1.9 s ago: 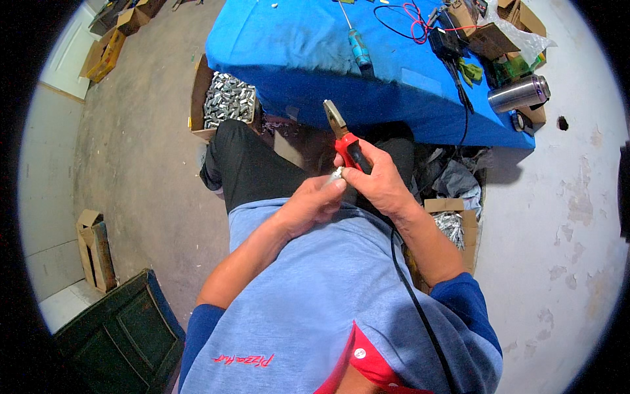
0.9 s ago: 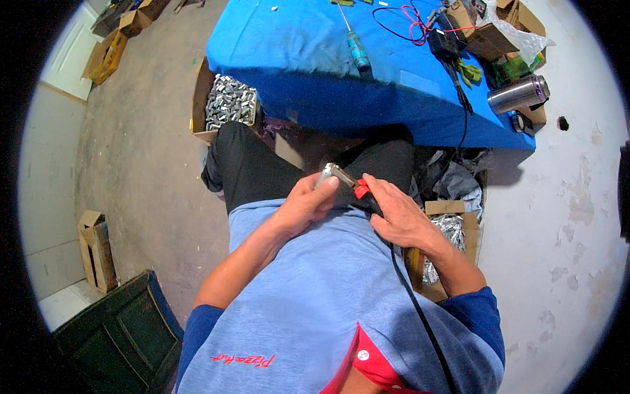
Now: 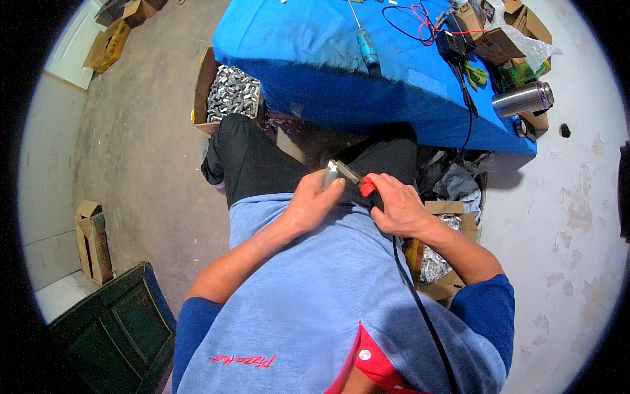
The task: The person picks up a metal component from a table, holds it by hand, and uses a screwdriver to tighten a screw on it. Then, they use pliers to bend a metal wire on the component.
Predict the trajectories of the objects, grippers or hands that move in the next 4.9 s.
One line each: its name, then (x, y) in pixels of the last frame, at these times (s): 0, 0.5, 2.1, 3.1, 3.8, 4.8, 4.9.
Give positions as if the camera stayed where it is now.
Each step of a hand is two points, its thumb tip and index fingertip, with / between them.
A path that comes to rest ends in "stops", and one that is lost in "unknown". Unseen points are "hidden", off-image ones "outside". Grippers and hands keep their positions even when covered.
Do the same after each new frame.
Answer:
right hand: (377, 207)/(370, 175) (380, 211)/(367, 176) (377, 216)/(359, 183) (375, 216)/(358, 184) (378, 217)/(368, 183) (371, 214)/(362, 183) (371, 214)/(361, 184)

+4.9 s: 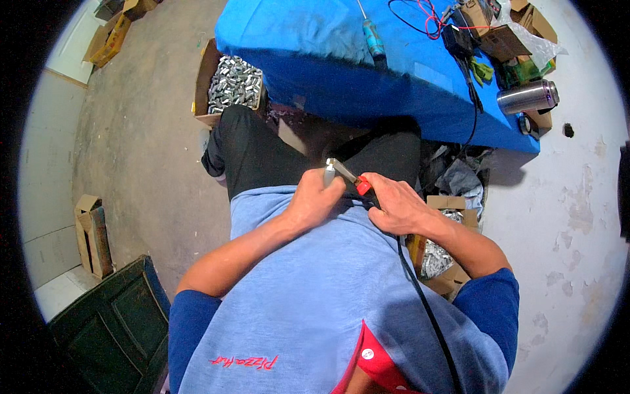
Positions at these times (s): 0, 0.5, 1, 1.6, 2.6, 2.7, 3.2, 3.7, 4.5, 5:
small silver metal component: (329, 172) (328, 177) (328, 179) (332, 178) (326, 181) (326, 179) (362, 215) (326, 175) (326, 178) (329, 182)
left hand: (339, 180)/(336, 192) (340, 185)/(342, 195) (343, 186)/(341, 198) (344, 186)/(340, 198) (340, 192)/(339, 200) (339, 191)/(337, 199) (364, 214)/(351, 224) (349, 180)/(333, 198) (346, 185)/(342, 196) (350, 194)/(342, 203)
right hand: (375, 208)/(365, 177) (375, 202)/(366, 173) (381, 207)/(364, 180) (382, 206)/(365, 176) (370, 198)/(356, 172) (370, 201)/(355, 175) (369, 188)/(361, 168) (379, 205)/(361, 181) stops

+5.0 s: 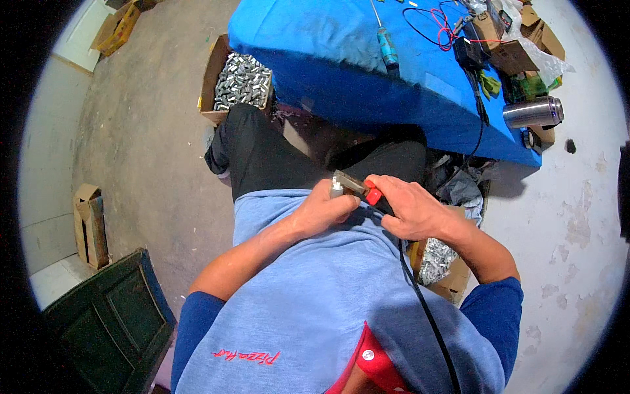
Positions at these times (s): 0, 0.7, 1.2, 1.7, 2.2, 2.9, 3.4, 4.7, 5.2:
red and black handled pliers: (370, 193) (371, 194) (371, 193) (368, 194) (376, 185) (366, 191) (424, 116) (446, 71) (446, 71)
small silver metal component: (337, 188) (337, 187) (336, 186) (335, 192) (331, 186) (333, 190) (339, 188) (355, 150) (365, 149)
left hand: (356, 200)/(348, 209) (357, 199)/(347, 211) (357, 199)/(350, 209) (355, 204)/(343, 214) (354, 202)/(334, 216) (358, 201)/(340, 214) (360, 198)/(341, 214) (353, 180)/(338, 195) (341, 168)/(331, 188)
right hand: (386, 215)/(371, 184) (387, 215)/(370, 186) (388, 214)/(373, 182) (380, 211)/(368, 182) (386, 211)/(367, 179) (384, 210)/(367, 182) (422, 133)/(423, 115) (367, 143)/(354, 143) (367, 143)/(359, 149)

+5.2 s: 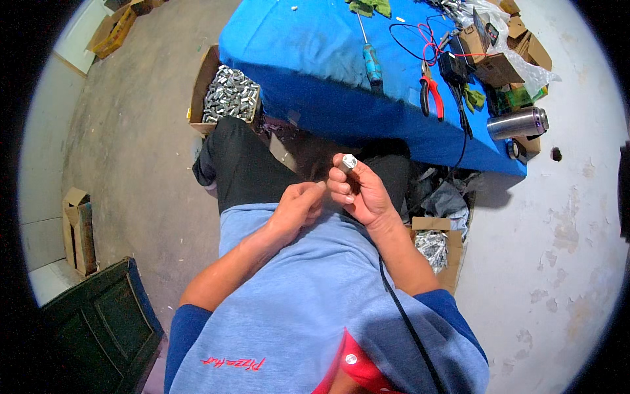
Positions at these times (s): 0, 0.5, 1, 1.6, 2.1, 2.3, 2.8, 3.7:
small silver metal component: (348, 164) (344, 176) (330, 187) (332, 177) (332, 178) (332, 181) (335, 188) (332, 187)
left hand: (324, 183)/(314, 202) (327, 178)/(316, 194) (327, 171)/(327, 189) (320, 168)/(326, 194) (326, 178)/(328, 198) (328, 183)/(329, 201) (336, 195)/(326, 209) (335, 198)/(337, 191)
right hand: (350, 158)/(342, 164) (347, 176)/(343, 179) (337, 190)/(328, 183) (334, 186)/(328, 171) (334, 188)/(328, 175) (338, 187)/(332, 179) (339, 178)/(341, 180) (345, 178)/(338, 175)

